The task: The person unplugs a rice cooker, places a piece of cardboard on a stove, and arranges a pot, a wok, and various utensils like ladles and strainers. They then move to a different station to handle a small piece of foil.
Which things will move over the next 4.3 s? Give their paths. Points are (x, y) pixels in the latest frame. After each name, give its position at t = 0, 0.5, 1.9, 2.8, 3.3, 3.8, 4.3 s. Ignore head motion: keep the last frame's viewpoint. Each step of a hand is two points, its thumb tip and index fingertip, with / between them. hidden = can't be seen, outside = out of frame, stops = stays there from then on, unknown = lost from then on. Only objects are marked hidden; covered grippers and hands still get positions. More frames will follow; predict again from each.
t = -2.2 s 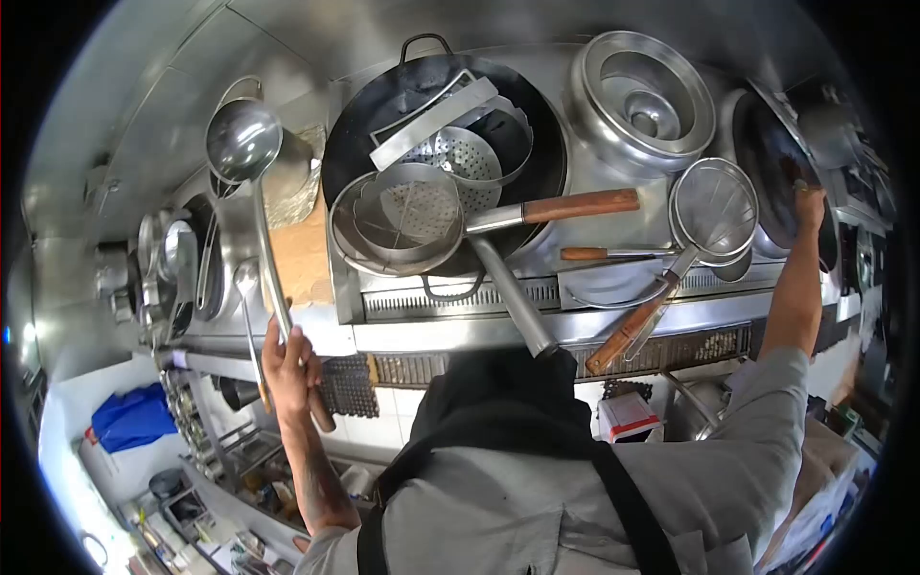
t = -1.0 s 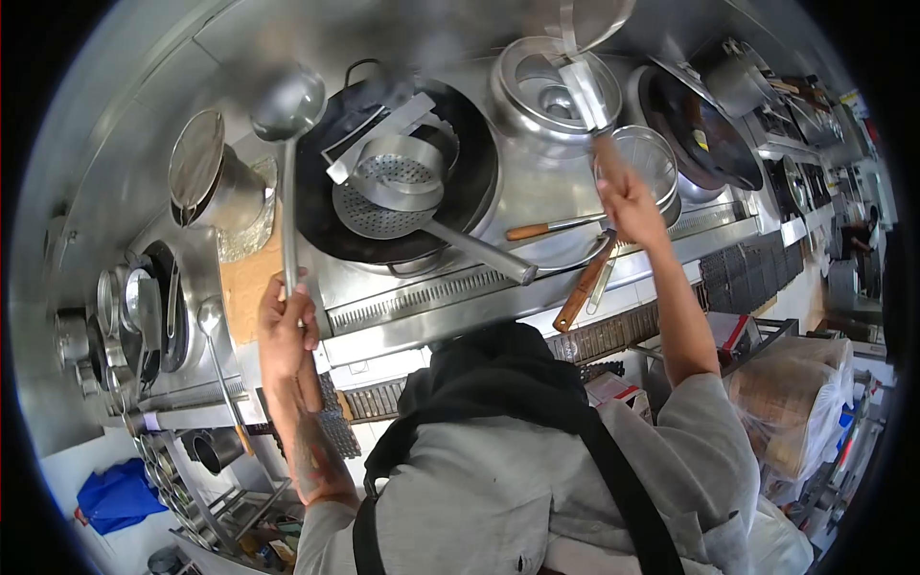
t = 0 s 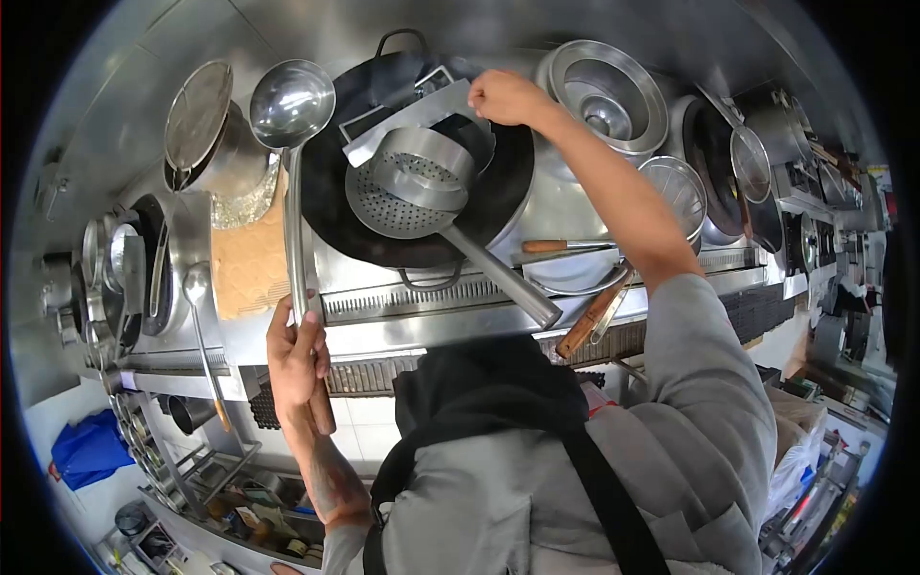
steel ladle with dark wooden handle: (293, 180) (296, 194) (301, 160) (297, 188) (328, 162) (346, 138) (329, 180)
rectangular steel rack: (407, 115) (403, 115) (588, 201) (600, 204) (608, 206) stops
steel ring mold: (424, 168) (424, 168) (424, 168) (424, 168) (424, 168) (424, 168) (353, 124)
flat steel plate with wire handle: (572, 272) (572, 272) (572, 272) (552, 208) (495, 159) (456, 162) (446, 177)
left hand: (312, 307)/(315, 291) (307, 325)/(310, 309) (343, 312)/(345, 291) (313, 328)/(317, 309) (345, 263)/(339, 254) (359, 238)/(340, 210) (401, 201)/(377, 170)
right hand: (477, 106)/(482, 98) (447, 88)/(448, 86) (630, 196)/(631, 191) (575, 263)/(618, 245) (534, 212)/(525, 194) (429, 166)/(439, 138) (384, 99)/(398, 77)

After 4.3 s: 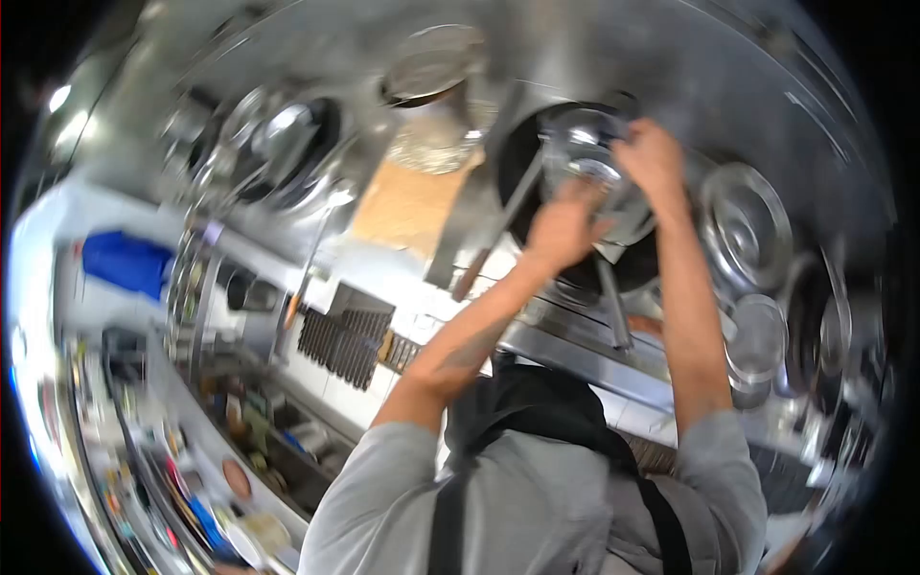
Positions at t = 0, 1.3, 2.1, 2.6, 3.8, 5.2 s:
large black two-handled wok: (582, 194) (582, 194) (582, 200) (562, 240) (187, 286) (193, 155)
steel ring mold: (585, 144) (845, 317) hidden hidden hidden hidden
left hand: (603, 216)/(598, 185) (657, 257)/(670, 240) (561, 281)/(572, 289) (428, 321)/(440, 327) (133, 329)/(137, 331) (163, 185)/(164, 184)
right hand: (621, 140)/(632, 130) (841, 338)/(842, 341) (633, 96)/(645, 89) (636, 118)/(630, 112) (171, 220)/(174, 217) (179, 137)/(182, 131)

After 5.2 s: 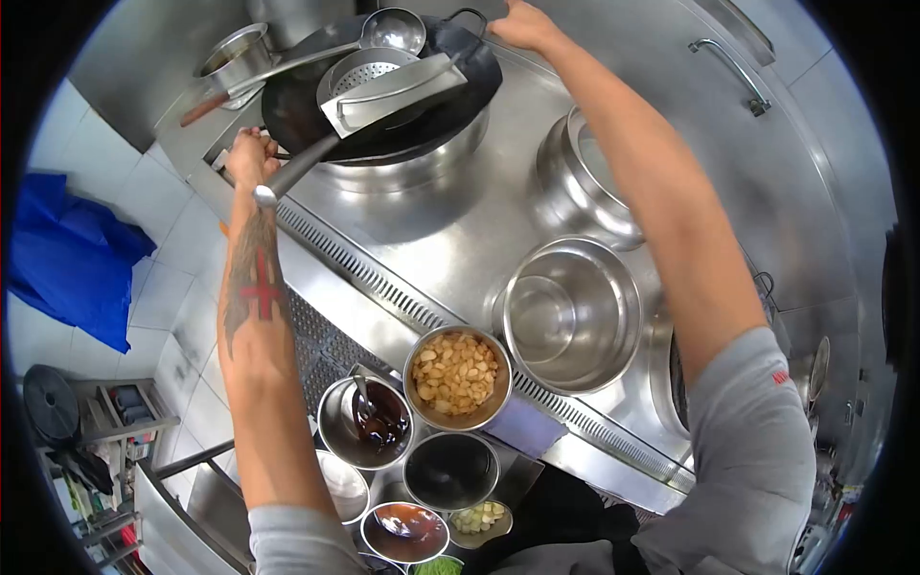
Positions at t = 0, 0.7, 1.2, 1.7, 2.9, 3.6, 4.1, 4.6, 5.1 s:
large black two-handled wok: (382, 89) (391, 109) stops
pair of long-handled mesh strainers: (785, 482) (785, 482) (785, 482) (785, 482) (785, 482) (785, 482) (783, 482) (791, 499) (798, 498)
steel ladle with light wooden handle: hidden hidden hidden hidden hidden (767, 497) (767, 497) (772, 507) (764, 518)
steel cart with seasoning pots: (417, 482) (417, 482) (417, 482) (376, 516) hidden hidden hidden hidden hidden
left hand: (245, 122)/(253, 123) (151, 223)/(172, 221) (562, 567)/(568, 564) outside (675, 538)/(666, 522) (768, 527)/(768, 522) (770, 505)/(766, 496) (783, 524)/(779, 522) (779, 534)/(778, 531)
right hand: (485, 24)/(487, 15) (773, 264)/(770, 212) (590, 574)/(590, 558) (520, 498)/(518, 504) outside (742, 560)/(737, 559) (773, 518)/(770, 515) (778, 520)/(774, 520) (779, 528)/(778, 524)

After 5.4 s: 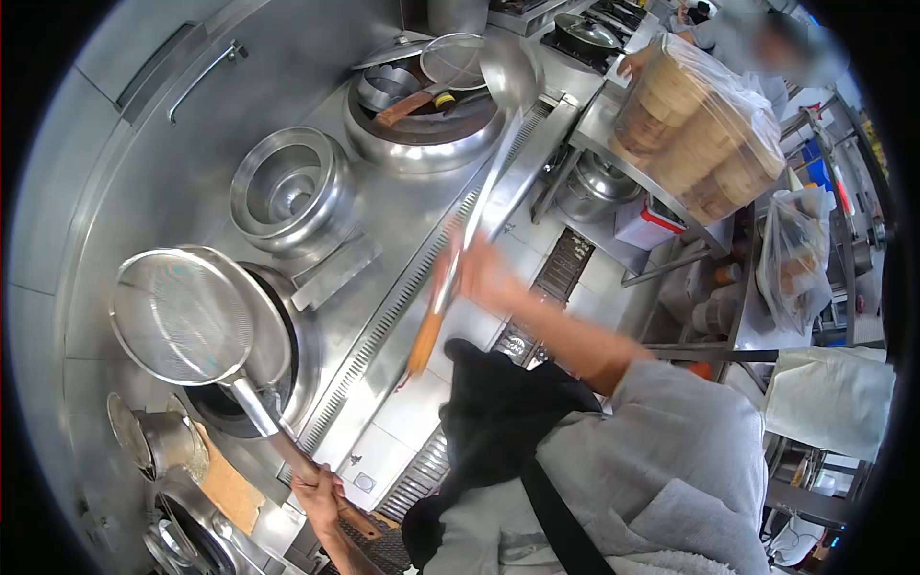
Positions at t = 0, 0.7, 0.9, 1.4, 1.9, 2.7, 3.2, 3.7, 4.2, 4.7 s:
rectangular steel rack: (335, 273) (335, 273) (326, 274) (335, 282) (409, 58) hidden hidden hidden hidden hidden
pair of long-handled mesh strainers: (190, 319) (159, 331) (125, 329) (120, 347) (126, 445) outside hidden hidden hidden hidden
steel ladle with light wooden handle: (496, 165) (485, 84) stops
left hand: (328, 462)/(326, 468) (324, 448)/(323, 453) (295, 446)/(297, 454) (292, 446)/(295, 452) (312, 514)/(307, 511) outside outside unknown
right hand: (453, 236)/(449, 234) (471, 215)/(465, 219) (348, 269)/(332, 253) (367, 248)/(338, 243) (411, 56)/(414, 52) outside outside outside outside outside

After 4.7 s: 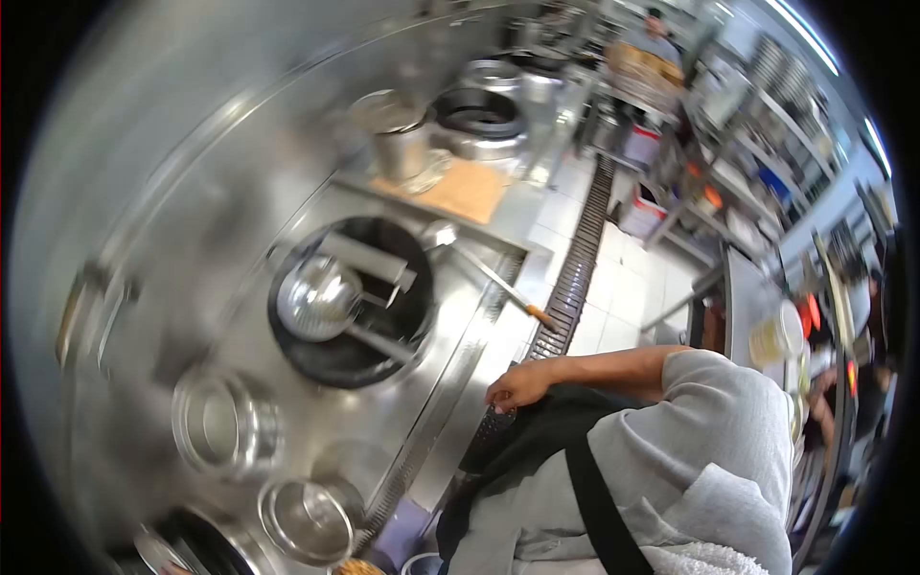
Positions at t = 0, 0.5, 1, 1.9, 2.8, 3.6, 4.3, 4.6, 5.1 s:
round steel lid: (517, 50) (517, 50) (517, 50) (517, 50) (519, 57) (518, 10) (476, 50) (485, 45) (483, 47)
left hand: (169, 562)/(163, 571) (468, 169)/(463, 171) (544, 159)/(541, 161) (576, 34)/(571, 35) (513, 46)/(512, 49) (530, 10)/(528, 12) (495, 46)/(492, 46) (510, 37)/(505, 37) (519, 41)/(512, 46)
right hand: (500, 407)/(491, 397) (644, 285)/(635, 282) (661, 194)/(658, 194) (641, 143)/(642, 146) (571, 50)/(574, 57) (574, 58)/(574, 63) stops

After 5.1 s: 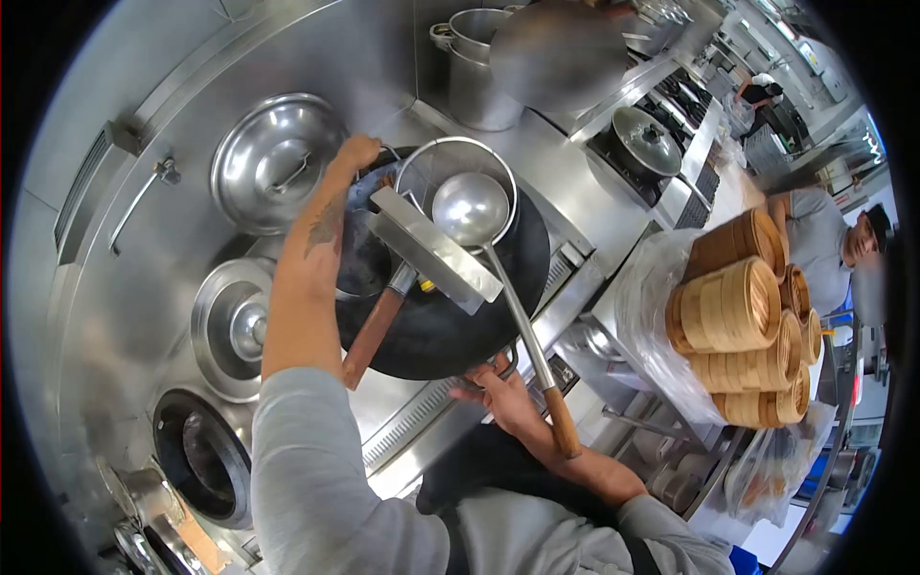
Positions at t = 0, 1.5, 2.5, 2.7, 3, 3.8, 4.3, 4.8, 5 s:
large black two-handled wok: (431, 266) (206, 468) (201, 462) stops
chrome swivel faucet: (137, 206) (137, 206) (137, 206) (130, 213) (169, 160) (163, 212) (163, 212) hidden hidden
small steel bowl: (252, 331) (252, 331) (252, 331) (252, 331) (252, 331) (254, 328) (260, 331) (258, 315) (242, 306)
left hand: (384, 138)/(368, 149) (118, 389)/(130, 397) (101, 454)/(92, 428) (97, 357)/(92, 331) (126, 213)/(120, 216) (224, 339)/(225, 350) (227, 334)/(225, 335) (247, 333)/(251, 336) (236, 319)/(236, 317)
right hand: (474, 372)/(471, 355) (232, 545)/(232, 520) (438, 564)/(442, 552) (488, 551)/(492, 549) outside/(530, 574) (504, 546)/(506, 537) (496, 553)/(500, 541) (455, 512)/(462, 506) (437, 463)/(443, 456)

